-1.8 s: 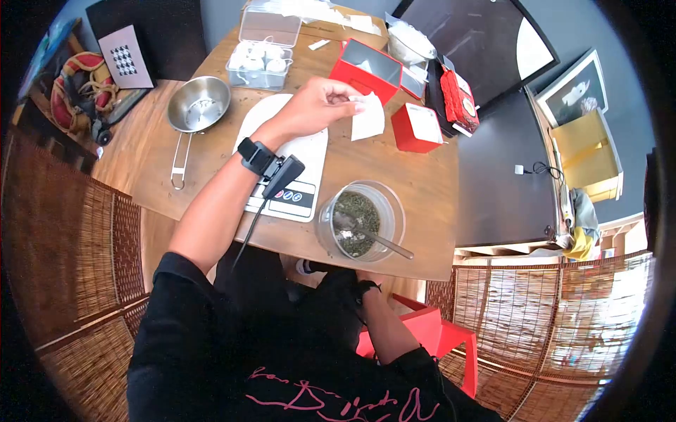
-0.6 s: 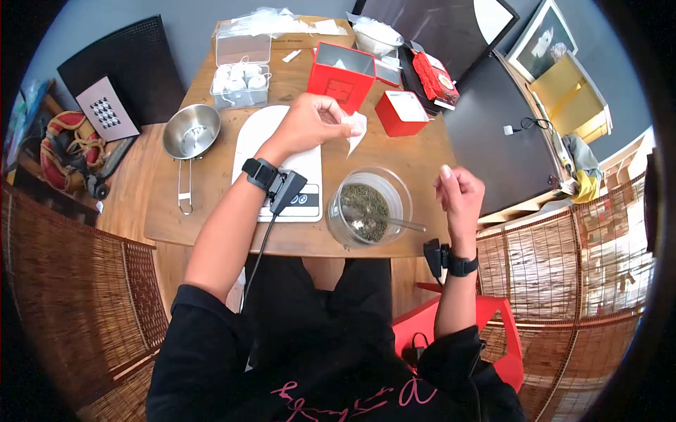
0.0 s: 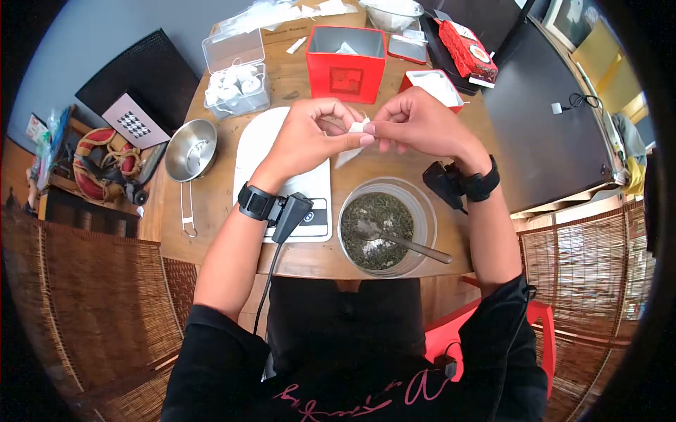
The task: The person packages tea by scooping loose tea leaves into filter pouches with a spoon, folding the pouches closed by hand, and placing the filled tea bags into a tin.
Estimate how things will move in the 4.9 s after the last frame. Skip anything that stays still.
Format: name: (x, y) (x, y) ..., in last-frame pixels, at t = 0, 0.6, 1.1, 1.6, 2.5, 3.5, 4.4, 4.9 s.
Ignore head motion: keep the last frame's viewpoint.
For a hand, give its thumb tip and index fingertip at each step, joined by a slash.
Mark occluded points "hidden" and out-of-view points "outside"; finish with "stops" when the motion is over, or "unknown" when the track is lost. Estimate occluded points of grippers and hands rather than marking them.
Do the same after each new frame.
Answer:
white filter pouch: (353, 145) (369, 136) (368, 128) (369, 137) (373, 134) (346, 103) (361, 99) (367, 105)
metal spoon: (401, 242) (401, 242) (401, 242) (401, 242) (401, 242) (401, 242) (394, 152) (390, 144)
clear plastic tub of tea leaves: (386, 227) (386, 227) (386, 227) (386, 227) (386, 227) (375, 181) (377, 166) (377, 166)
left hand: (368, 139)/(353, 131) (361, 140)/(360, 132) (370, 160)/(369, 107) (368, 169)/(374, 127) (363, 141)/(360, 133) (334, 102)/(329, 95) (345, 111)/(341, 107) (354, 121)/(348, 114)
right hand: (368, 126)/(378, 140) (382, 124)/(382, 127) (380, 120)/(380, 125) (379, 128)/(379, 135) (384, 117)/(384, 123) (388, 142)/(401, 141) (423, 136)/(424, 128) (415, 150)/(408, 140)

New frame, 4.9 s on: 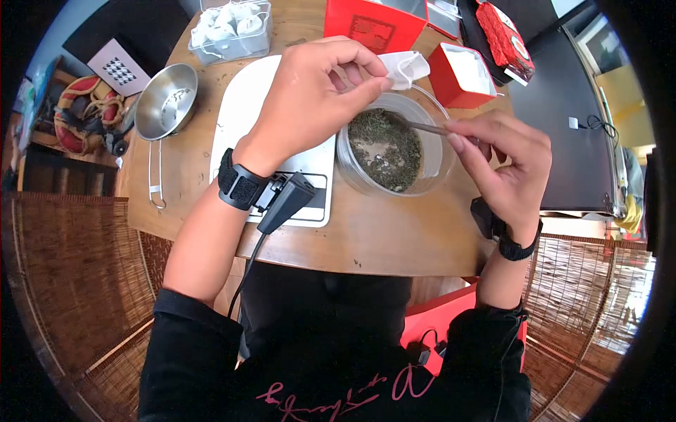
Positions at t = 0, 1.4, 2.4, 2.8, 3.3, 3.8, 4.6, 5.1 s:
white filter pouch: (402, 71) (403, 73) (420, 113) (411, 116) (410, 120) (409, 124) (403, 141) (393, 108)
metal spoon: (431, 129) (421, 150) (507, 115) (495, 115) (490, 126) (483, 128) (469, 133) (483, 147)
left hand: (382, 86)/(375, 76) (382, 88)/(376, 80) (399, 125)/(396, 114) (388, 129)/(396, 122) (386, 131)/(393, 123) (389, 133)/(392, 126) (395, 117)/(409, 104) (384, 88)/(397, 75)
right hand: (455, 141)/(450, 127) (461, 123)/(449, 125) (560, 114)/(544, 104) (554, 116)/(537, 101) (556, 132)/(548, 117) (542, 130)/(527, 115) (543, 123)/(523, 101) (563, 141)/(535, 123)

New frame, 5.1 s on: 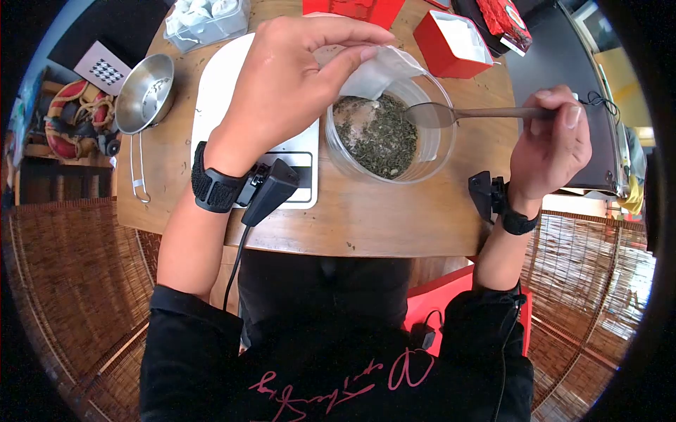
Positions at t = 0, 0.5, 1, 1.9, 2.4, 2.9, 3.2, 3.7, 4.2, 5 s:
white filter pouch: (378, 74) (385, 75) (383, 74) (396, 80) (403, 94) (401, 99) (397, 98) (393, 101) (399, 111) (398, 111)
metal spoon: (483, 113) (446, 106) (448, 120) (428, 111) (497, 76) (485, 75) (476, 77) (471, 81) (481, 87) (488, 97)
left hand: (366, 53)/(381, 38) (370, 56)/(388, 44) (371, 57)/(390, 43) (378, 62)/(393, 49) (390, 84)/(394, 63) (387, 85)/(394, 65) (386, 85)/(398, 69) (376, 89)/(389, 80) (379, 93)/(390, 81) (377, 91)/(383, 82)
right hand: (570, 107)/(538, 88) (472, 97)/(469, 96) (484, 88)/(474, 93) (472, 63)/(450, 77) (553, 67)/(531, 60) (548, 66)/(525, 58) (542, 64)/(519, 57) (545, 68)/(521, 60) (564, 83)/(539, 70) (574, 101)/(553, 85)

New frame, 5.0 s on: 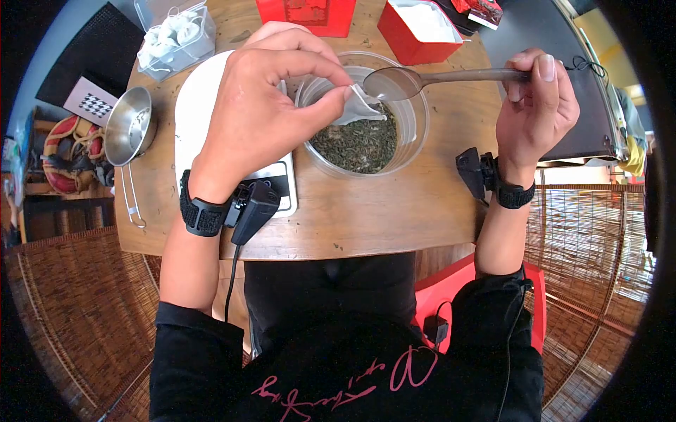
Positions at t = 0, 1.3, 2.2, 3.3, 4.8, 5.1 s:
white filter pouch: (357, 108) (345, 116) (345, 106) (344, 80) stops
metal spoon: (449, 76) (415, 86) (432, 85) (386, 86) (412, 106) (398, 122)
left hand: (333, 92)/(336, 81) (334, 114)/(358, 100) (324, 96)/(330, 88) (317, 69)/(323, 58) (326, 69)/(330, 58) (325, 72)/(328, 63)
right hand: (545, 60)/(519, 49) (481, 64)/(459, 55) (494, 59)/(479, 55) (421, 78)/(416, 71) (441, 75)/(436, 74) (424, 76)/(414, 83)

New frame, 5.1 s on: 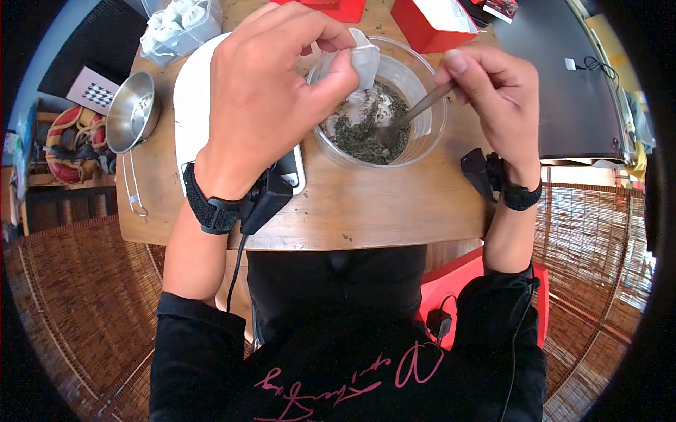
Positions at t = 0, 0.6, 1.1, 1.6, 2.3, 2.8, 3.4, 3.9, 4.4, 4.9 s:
white filter pouch: (362, 63) (370, 90) (375, 111) (377, 112) (375, 111) (373, 98) (372, 97) (372, 100) stops
metal spoon: (416, 110) (414, 107) (453, 54) (450, 53) (467, 56) (442, 102) (411, 122) (425, 107) (448, 54) (476, 68)
left hand: (340, 54)/(344, 44) (347, 74)/(355, 63) (353, 98)/(368, 88) (354, 101)/(373, 91) (353, 99)/(368, 88) (358, 87)/(368, 73) (357, 84)/(362, 71) (349, 87)/(359, 74) (340, 93)/(357, 83) (348, 90)/(359, 77)
right hand: (445, 63)/(433, 69) (450, 39)/(434, 64) (524, 42)/(511, 47) (531, 30)/(509, 33) (568, 65)/(544, 50) (463, 71)/(461, 75) (427, 69)/(415, 82) (457, 31)/(443, 61) (533, 30)/(507, 35) (573, 67)/(545, 58)

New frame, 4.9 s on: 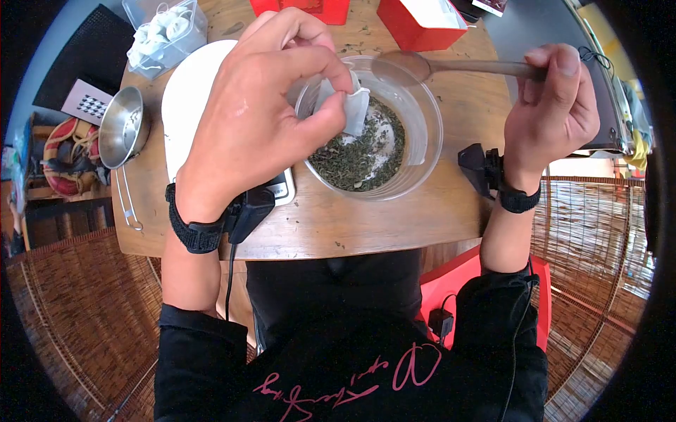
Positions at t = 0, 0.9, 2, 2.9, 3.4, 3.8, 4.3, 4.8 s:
white filter pouch: (354, 109) (353, 102) (349, 114) (343, 111) (354, 94) (350, 101) (351, 105) (350, 111)
metal spoon: (463, 65) (382, 127) (430, 61) (388, 124) (409, 107) (401, 120) (403, 123) (434, 42)
left hand: (329, 97)/(339, 83) (331, 85)/(340, 71) (322, 105)/(333, 93) (325, 70)/(330, 61) (325, 76)/(331, 65) (326, 87)/(331, 75) (323, 89)/(332, 75) (319, 101)/(335, 87)
right hand: (566, 59)/(536, 51) (400, 79)/(391, 86) (519, 29)/(497, 27) (403, 119)/(401, 113) (446, 66)/(436, 70) (420, 64)/(416, 81) (422, 48)/(418, 82) (506, 17)/(482, 26)

